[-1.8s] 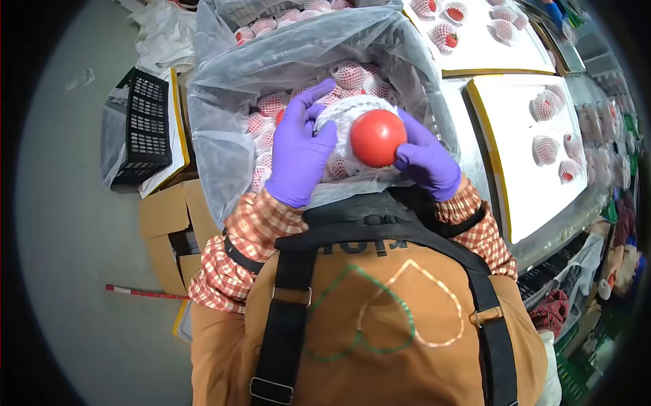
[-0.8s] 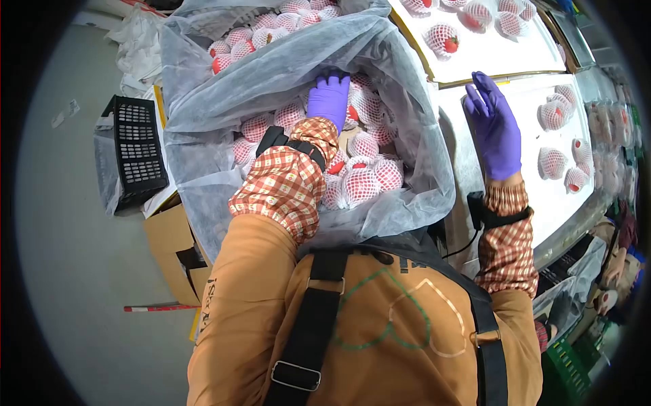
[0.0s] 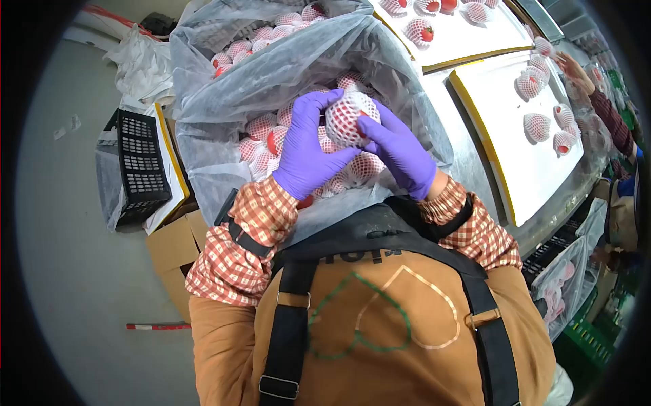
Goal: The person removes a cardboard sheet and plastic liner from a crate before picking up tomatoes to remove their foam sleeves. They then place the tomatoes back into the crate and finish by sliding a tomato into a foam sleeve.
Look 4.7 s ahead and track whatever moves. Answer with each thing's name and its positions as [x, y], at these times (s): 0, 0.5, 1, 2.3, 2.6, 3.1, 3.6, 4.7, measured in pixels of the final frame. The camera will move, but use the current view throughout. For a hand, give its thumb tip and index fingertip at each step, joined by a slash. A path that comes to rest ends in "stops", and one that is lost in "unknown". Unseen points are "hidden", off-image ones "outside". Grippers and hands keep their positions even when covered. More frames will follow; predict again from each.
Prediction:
red tomato: [351, 120] [318, 157] [305, 170] [302, 139] [328, 107] [350, 65] [330, 22] hidden
white foam net sleeve: [351, 120] [321, 136] [370, 141] [285, 115] [307, 88] [354, 63] [332, 22] hidden
left hand: [354, 147]/[334, 95] [340, 160]/[316, 118] [255, 144]/[322, 131] [284, 128]/[297, 108] [307, 118]/[301, 83] [352, 112]/[349, 35] [333, 39]/[332, 24] [324, 62]/[325, 59]
right hand: [363, 115]/[350, 101] [346, 130]/[334, 109] [405, 122]/[371, 113] [336, 148]/[307, 117] [360, 126]/[325, 94] [362, 90]/[354, 75] [425, 114]/[416, 87] [423, 127]/[414, 106]

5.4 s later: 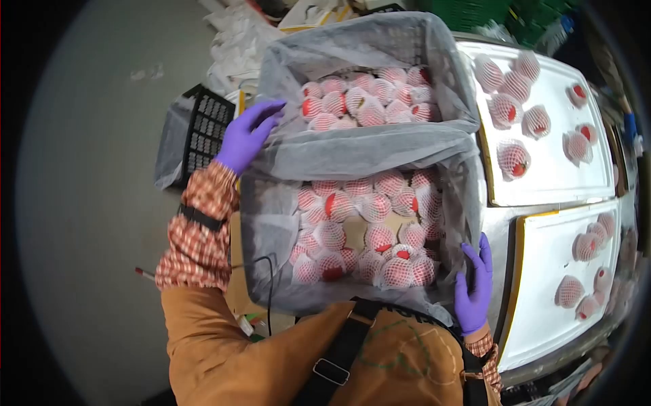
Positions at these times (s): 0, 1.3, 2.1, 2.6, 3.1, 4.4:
brown cardboard sheet: hidden hidden [242, 128] [242, 128] [257, 137] [230, 110]
translucent plastic liner: [173, 142] [173, 142] [216, 117] [249, 130] [249, 126] [234, 115]
left hand: [273, 119]/[280, 102] [254, 243]/[257, 237] [231, 115]/[233, 111] [250, 146]/[254, 143] [256, 150]/[256, 147] [226, 115]/[227, 111]
right hand: [463, 274]/[467, 247] [280, 256]/[283, 235] [299, 205]/[315, 199] [312, 201]/[327, 202] [317, 203]/[327, 206] [309, 199]/[322, 199]

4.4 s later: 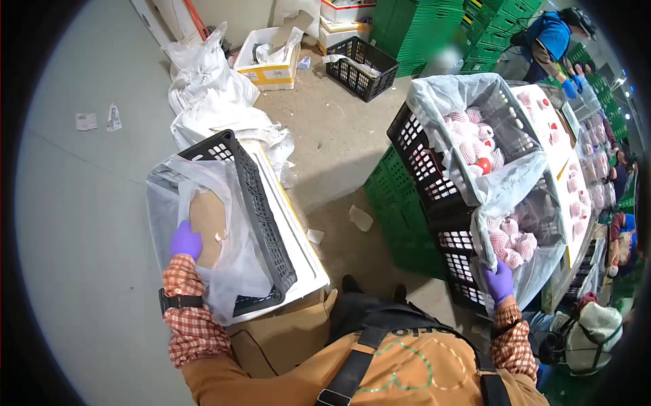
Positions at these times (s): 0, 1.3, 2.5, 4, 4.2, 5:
brown cardboard sheet: [207, 223] [180, 322] outside [494, 149] [453, 140] [486, 147]
translucent plastic liner: [212, 228] [194, 315] [216, 354] outside stops
left hand: [202, 236]/[193, 227] [181, 328]/[166, 320] unknown
right hand: [484, 267]/[487, 259] [248, 319]/[256, 277] [203, 191]/[200, 178] [548, 333]/[554, 318] [549, 325]/[555, 313] [558, 328]/[562, 318]

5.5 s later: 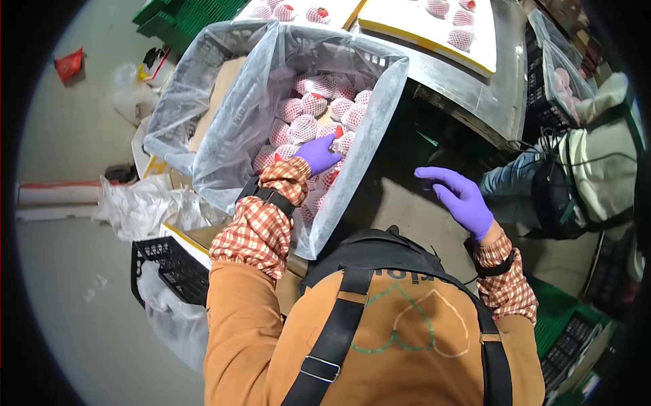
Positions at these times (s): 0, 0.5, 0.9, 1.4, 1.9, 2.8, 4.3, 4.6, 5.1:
red tomato: hidden [363, 113] [348, 113] [292, 69] [308, 65] [287, 107] [340, 50] [349, 54] [390, 11]
white foam net sleeve: hidden [363, 113] [348, 113] [291, 70] [302, 70] [328, 75] [329, 72] [333, 48] [390, 11]
left hand: [340, 155]/[335, 133] [365, 128]/[357, 103] [352, 123]/[338, 112] [312, 76]/[281, 62] [328, 84]/[275, 61] [244, 120]/[280, 94] [314, 71]/[316, 64] [322, 76]/[295, 54] [370, 89]/[359, 71]
right hand: [435, 189]/[421, 174] [377, 155]/[359, 143] [325, 147]/[302, 145] [337, 48]/[322, 53] [306, 43]/[291, 65] [339, 40]/[316, 54] [358, 29]/[328, 50] [365, 60]/[332, 42] [403, 8]/[389, 10]

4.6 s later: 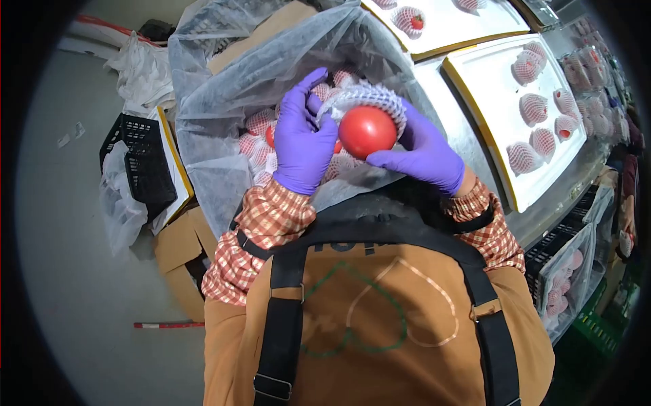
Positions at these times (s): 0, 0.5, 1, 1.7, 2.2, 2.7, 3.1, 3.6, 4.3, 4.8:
red tomato: [367, 132] [483, 86] [509, 71] stops
white foam net sleeve: [364, 103] [483, 86] [509, 71] stops
red tomato: hidden hidden hidden [362, 107] [322, 131] [292, 126] [309, 140] [313, 122] [403, 110] [423, 80]
white foam net sleeve: hidden hidden hidden [362, 107] [322, 110] [355, 133] [379, 121] [403, 93] [375, 133] [418, 80]
left hand: [331, 121]/[323, 75] [376, 160]/[385, 131] [368, 150]/[366, 125] [351, 130]/[366, 91] [348, 149]/[308, 103] [249, 121]/[302, 100] [261, 117]/[320, 118] [340, 142]/[310, 100] [346, 113]/[363, 103] [413, 102]/[402, 46]
right hand: [374, 157]/[367, 95] [498, 97]/[483, 83] [496, 110]/[485, 93] [400, 102]/[382, 96] [340, 110]/[325, 92] [386, 128]/[363, 114] [427, 108]/[389, 89] [408, 111]/[402, 89] [443, 96]/[391, 87] [413, 91]/[416, 51]

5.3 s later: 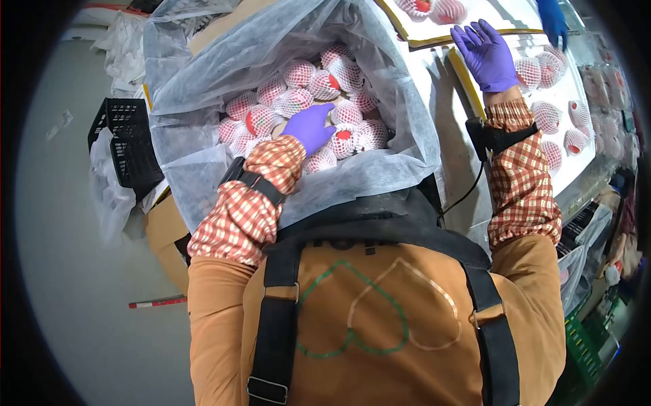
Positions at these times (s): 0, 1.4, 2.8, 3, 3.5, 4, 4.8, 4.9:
red tomato: hidden [270, 152] [286, 155] [325, 137] [384, 130] [390, 131] outside hidden
white foam net sleeve: hidden [289, 123] [322, 139] [311, 147] [347, 139] [367, 99] outside hidden
left hand: [336, 130]/[333, 105] [304, 164]/[267, 111] [306, 170]/[278, 118] [274, 157]/[235, 97] [334, 132]/[355, 111] [351, 113]/[342, 61] [316, 110]/[320, 97] [321, 94]/[325, 80]
right hand: [479, 25]/[466, 21] [296, 131]/[284, 104] [297, 169]/[292, 120] [367, 129]/[325, 107] [432, 106]/[365, 98] [410, 148]/[392, 88] [430, 56]/[405, 22] [354, 163]/[319, 134]

